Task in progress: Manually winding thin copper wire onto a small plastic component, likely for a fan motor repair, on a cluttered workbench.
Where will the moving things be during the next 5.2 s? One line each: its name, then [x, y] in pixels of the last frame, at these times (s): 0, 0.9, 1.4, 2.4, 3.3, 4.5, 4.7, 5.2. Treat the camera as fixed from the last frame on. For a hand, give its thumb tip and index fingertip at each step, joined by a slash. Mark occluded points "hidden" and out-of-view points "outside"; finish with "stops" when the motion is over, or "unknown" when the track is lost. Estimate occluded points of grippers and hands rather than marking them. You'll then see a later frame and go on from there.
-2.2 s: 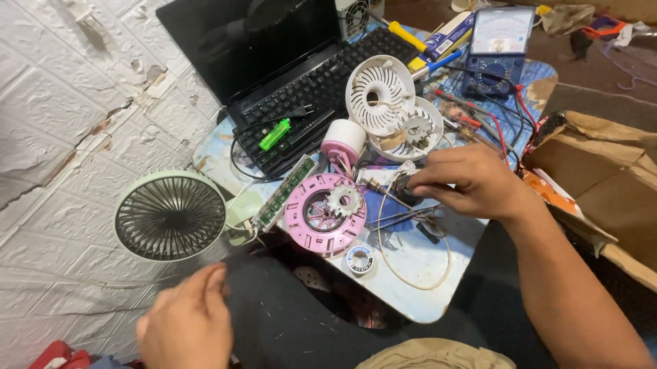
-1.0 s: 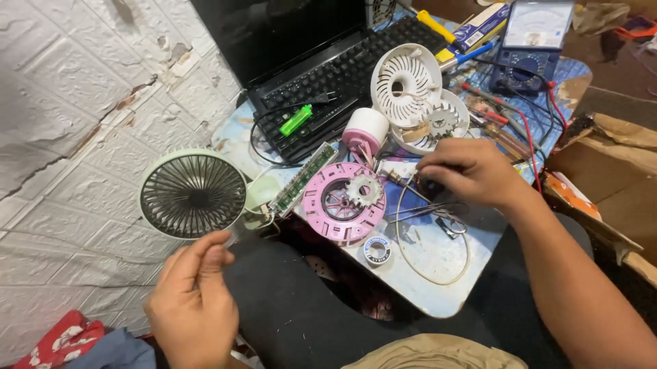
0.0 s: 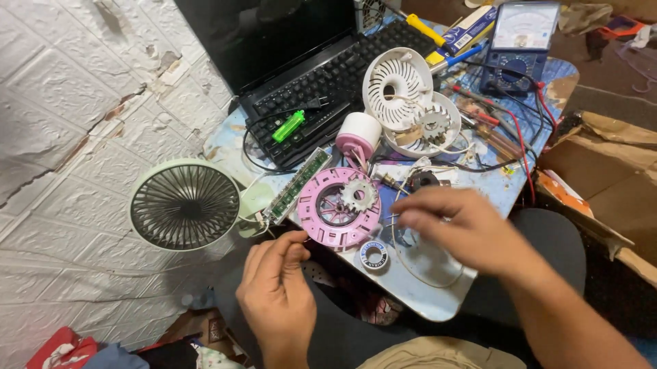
thin wire: [344, 237] [436, 219] [398, 239] [349, 248] [349, 245] [397, 244] stops
left hand: [293, 243]/[306, 236] [313, 327]/[320, 318] [292, 270]/[291, 253] [332, 253]/[338, 253] [337, 242]/[339, 231] [388, 242]/[394, 239] stops
right hand: [406, 213]/[390, 205] [485, 222]/[471, 227] [438, 241]/[422, 247] [375, 244]/[363, 246] [372, 241]/[363, 243] [409, 247]/[400, 263] [414, 246]/[404, 266] [410, 247]/[405, 267]

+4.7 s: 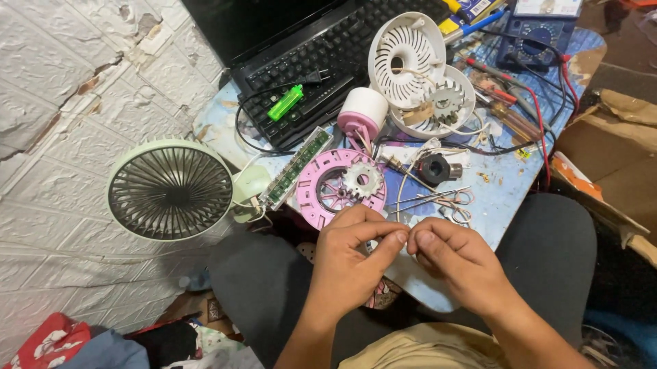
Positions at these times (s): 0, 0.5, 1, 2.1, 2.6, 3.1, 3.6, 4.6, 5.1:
left hand: [399, 234]/[407, 231] [398, 235]/[407, 227] [404, 236]/[410, 229] [408, 250]/[403, 258] [407, 247]/[406, 253] [408, 248]/[411, 248] [400, 238]/[404, 240] [389, 225]/[391, 229] [395, 226]/[397, 228]
right hand: [422, 234]/[410, 255] [418, 235]/[410, 256] [416, 239]/[409, 259] [417, 244]/[402, 236] [421, 238]/[416, 241] [424, 239]/[419, 247] [418, 215]/[411, 196] [421, 223]/[410, 213] [421, 226]/[412, 214]

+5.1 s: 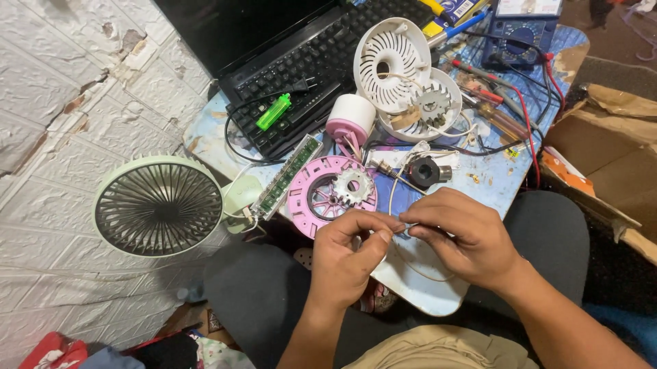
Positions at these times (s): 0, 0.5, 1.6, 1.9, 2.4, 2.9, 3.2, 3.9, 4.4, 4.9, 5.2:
thin wire: [397, 231] [397, 233] [397, 236] [399, 240] [403, 243] [403, 248] [404, 246] stops
left hand: [387, 233]/[389, 235] [388, 235]/[392, 237] [389, 236]/[391, 238] [391, 242]/[394, 247] [394, 248]/[400, 250] [398, 252]/[404, 253] [399, 249]/[403, 251] [390, 245]/[395, 247] stops
right hand: [413, 231]/[403, 219] [413, 233]/[402, 227] [413, 235]/[407, 221] [413, 236]/[406, 225] [415, 240]/[408, 233] [416, 238]/[408, 234] [422, 233]/[413, 234] [426, 246]/[415, 231] [426, 245]/[415, 232] [434, 248]/[412, 233] [439, 245]/[417, 231]

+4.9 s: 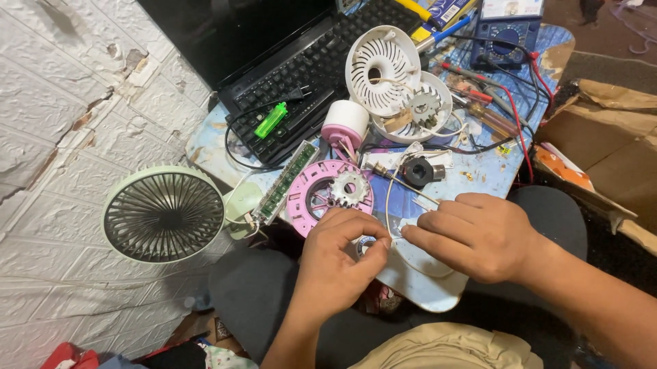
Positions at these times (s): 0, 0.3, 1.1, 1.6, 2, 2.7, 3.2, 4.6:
thin wire: [394, 239] [398, 239] [400, 249] [402, 253] [404, 252] [402, 244] stops
small metal blade: [406, 235] [407, 235] [406, 243] [408, 247] [410, 247] [410, 222] [421, 235] hidden
left hand: [386, 242]/[388, 244] [389, 241]/[392, 245] [394, 251]/[398, 255] [399, 254]/[402, 256] [401, 255]/[404, 257] [396, 245]/[399, 250] stops
right hand: [428, 244]/[407, 230] [433, 240]/[412, 227] [417, 247]/[405, 237] [418, 250]/[406, 240] [424, 244]/[409, 244] [425, 234]/[413, 218] [410, 241]/[406, 244] [419, 243]/[407, 242]

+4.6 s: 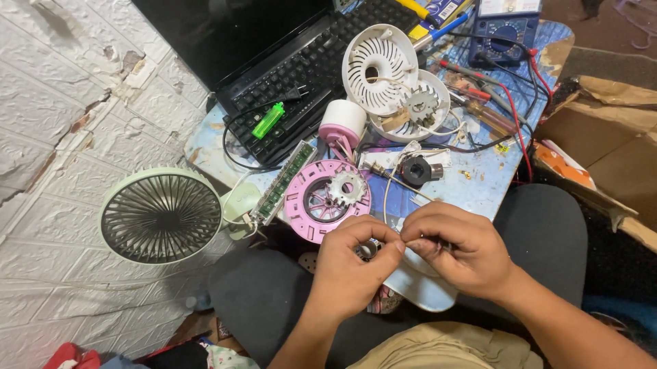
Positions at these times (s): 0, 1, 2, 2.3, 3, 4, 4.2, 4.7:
right hand: [416, 244]/[405, 243] [427, 239]/[419, 227] [430, 238]/[421, 231] [435, 238]/[423, 231] [435, 247]/[426, 232] [439, 244]/[428, 233] stops

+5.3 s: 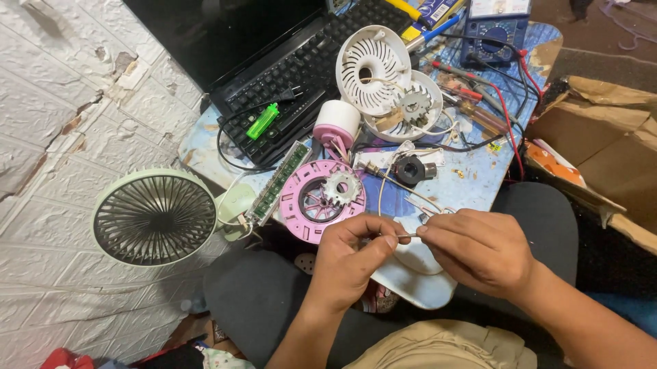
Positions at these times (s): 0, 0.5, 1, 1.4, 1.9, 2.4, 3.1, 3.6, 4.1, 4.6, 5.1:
thin wire: [402, 237] [400, 242] [396, 244] [398, 246] [399, 248] [397, 247] [396, 245] [396, 245] [385, 242] [393, 231] [396, 226]
small metal blade: [414, 234] [410, 238] [404, 241] [406, 242] [407, 244] [405, 244] [405, 242] [403, 242] hidden hidden hidden
left hand: [394, 238]/[397, 241] [387, 247]/[393, 249] [384, 249]/[389, 250] [387, 248]/[392, 249] [388, 249]/[393, 251] [387, 249]/[391, 251] [387, 246]/[390, 247] [389, 248]/[391, 248] [377, 244]/[379, 249] [388, 231]/[390, 234] [389, 224]/[392, 225]
right hand: [432, 248]/[424, 230] [434, 251]/[418, 234] [433, 250]/[412, 238] [433, 250]/[414, 235] [437, 249]/[415, 236] [431, 249]/[413, 236] [430, 251]/[411, 238] [428, 250]/[410, 233] [414, 228]/[411, 212] [400, 234]/[395, 218] [419, 217]/[407, 205]

